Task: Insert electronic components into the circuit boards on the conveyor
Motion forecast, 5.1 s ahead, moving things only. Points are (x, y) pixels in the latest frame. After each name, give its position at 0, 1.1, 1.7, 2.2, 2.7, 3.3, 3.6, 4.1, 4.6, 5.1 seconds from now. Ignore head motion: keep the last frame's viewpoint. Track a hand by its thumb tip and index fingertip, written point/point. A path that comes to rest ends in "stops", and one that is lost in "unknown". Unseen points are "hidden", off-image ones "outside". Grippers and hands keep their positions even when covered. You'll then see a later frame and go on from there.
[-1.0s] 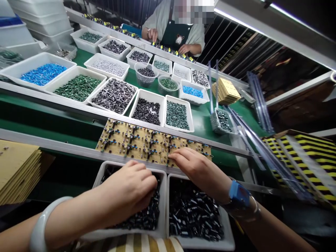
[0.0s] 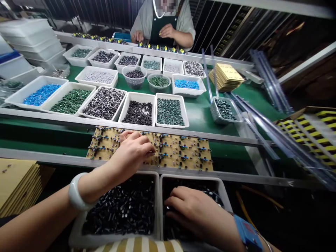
left hand: (155, 151)/(155, 153) (145, 213)/(140, 214) (144, 212)/(142, 215) (150, 181)/(160, 183) (159, 167)/(167, 159) (171, 159)/(175, 161) (176, 156)/(176, 158) (177, 154)/(174, 160) (175, 156)/(184, 159) (141, 209)/(137, 211)
right hand: (170, 211)/(170, 209) (186, 164)/(182, 160) (183, 159)/(183, 163) (182, 161)/(182, 163) (182, 162)/(182, 163) (170, 213)/(175, 211) (172, 207)/(175, 209) (175, 202)/(170, 195) (192, 178)/(184, 168) (189, 158)/(186, 153)

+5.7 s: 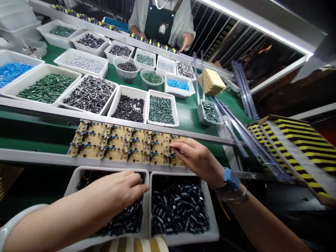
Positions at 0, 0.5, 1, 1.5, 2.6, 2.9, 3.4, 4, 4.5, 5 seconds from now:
left hand: (125, 188)/(146, 192) (144, 169)/(145, 171) (156, 153)/(161, 152) (164, 141)/(167, 144) (167, 138)/(174, 145) (152, 198)/(141, 198) (130, 214)/(129, 216) (132, 213)/(127, 217) (144, 189)/(149, 194) (167, 137)/(171, 136)
right hand: (175, 150)/(169, 147) (174, 154)/(168, 150) (156, 212)/(161, 200) (160, 201)/(160, 198) (185, 163)/(186, 159) (183, 149)/(178, 143) (175, 139)/(171, 136) (179, 142)/(171, 136) (164, 202)/(165, 199) (174, 195)/(168, 191)

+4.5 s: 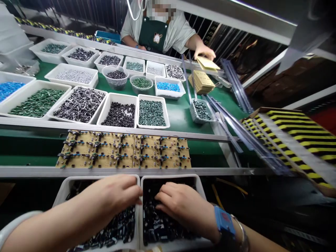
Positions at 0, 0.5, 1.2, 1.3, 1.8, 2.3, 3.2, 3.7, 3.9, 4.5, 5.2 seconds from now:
left hand: (134, 194)/(138, 200) (156, 140)/(159, 138) (154, 133)/(156, 136) (155, 133)/(157, 137) (153, 132)/(161, 139) (122, 216)/(121, 219) (117, 222)/(117, 223) (159, 160)/(162, 164) (169, 142)/(172, 142) (174, 135)/(172, 137) (178, 140)/(177, 139)
right hand: (158, 207)/(159, 203) (167, 198)/(161, 195) (169, 195)/(160, 192) (170, 195)/(161, 192) (186, 156)/(184, 152) (183, 142)/(181, 140) (180, 165)/(178, 164) (165, 202)/(167, 202) (170, 200)/(162, 194) (174, 202)/(163, 193) (183, 188)/(178, 180)

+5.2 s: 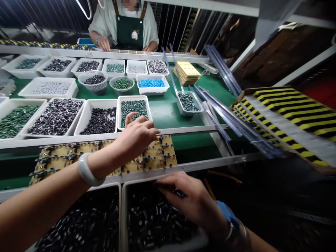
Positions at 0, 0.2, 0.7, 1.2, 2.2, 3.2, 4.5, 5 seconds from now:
left hand: (157, 138)/(157, 137) (126, 183)/(127, 184) (99, 240)/(101, 240) (108, 207)/(118, 214) (147, 154)/(150, 153) (160, 146)/(154, 148) (100, 228)/(98, 230) (100, 229)/(95, 239)
right hand: (162, 189)/(157, 182) (170, 161)/(168, 155) (166, 152)/(162, 150) (165, 150)/(162, 149) (144, 227)/(152, 217) (146, 215)/(146, 203) (169, 164)/(167, 160) (167, 162)/(166, 161)

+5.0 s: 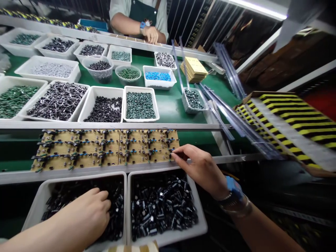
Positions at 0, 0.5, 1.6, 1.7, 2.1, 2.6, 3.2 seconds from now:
right hand: (174, 155)/(174, 154) (172, 153)/(173, 155) (149, 207)/(154, 201) (150, 204)/(154, 200) (156, 198)/(155, 193) (194, 181)/(190, 176) (198, 188)/(198, 182)

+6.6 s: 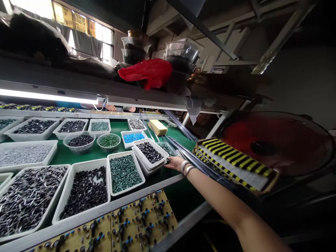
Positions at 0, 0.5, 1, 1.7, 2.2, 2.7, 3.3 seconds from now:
clear tub of green capacitors: (166, 150) (173, 140) (154, 179) outside hidden hidden hidden
right hand: (167, 151)/(167, 152) (173, 139)/(173, 140) unknown

